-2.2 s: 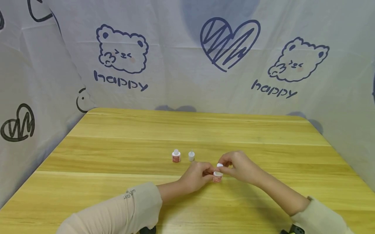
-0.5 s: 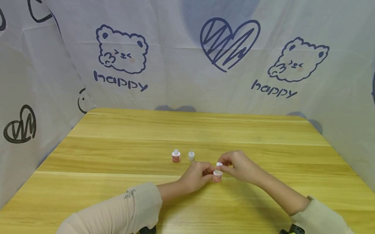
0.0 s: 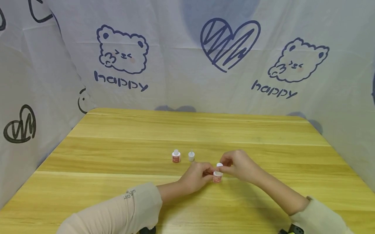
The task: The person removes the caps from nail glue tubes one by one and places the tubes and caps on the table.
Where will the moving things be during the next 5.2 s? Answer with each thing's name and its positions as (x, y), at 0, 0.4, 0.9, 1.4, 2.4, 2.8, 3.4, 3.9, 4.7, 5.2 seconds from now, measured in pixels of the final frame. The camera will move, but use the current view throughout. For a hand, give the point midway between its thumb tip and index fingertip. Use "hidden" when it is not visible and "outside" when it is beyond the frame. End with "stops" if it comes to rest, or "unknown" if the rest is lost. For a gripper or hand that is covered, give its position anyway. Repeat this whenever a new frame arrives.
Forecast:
white nail glue cap with brush: (219, 166) (219, 166) (220, 167) (219, 168) (220, 168) (220, 168) (220, 168) (220, 167) (225, 163) (227, 164)
right hand: (216, 166) (216, 167) (216, 167) (215, 166) (217, 168) (217, 167) (215, 166) (216, 169) (220, 163) (223, 163)

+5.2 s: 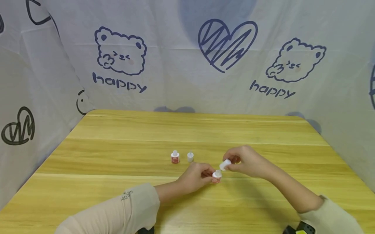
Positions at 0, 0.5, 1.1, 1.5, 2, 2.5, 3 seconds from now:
white nail glue cap with brush: (225, 164) (227, 166) (231, 170) (232, 171) (231, 172) (231, 175) (232, 175)
right hand: (221, 163) (223, 165) (224, 170) (226, 171) (224, 171) (226, 172) (227, 173)

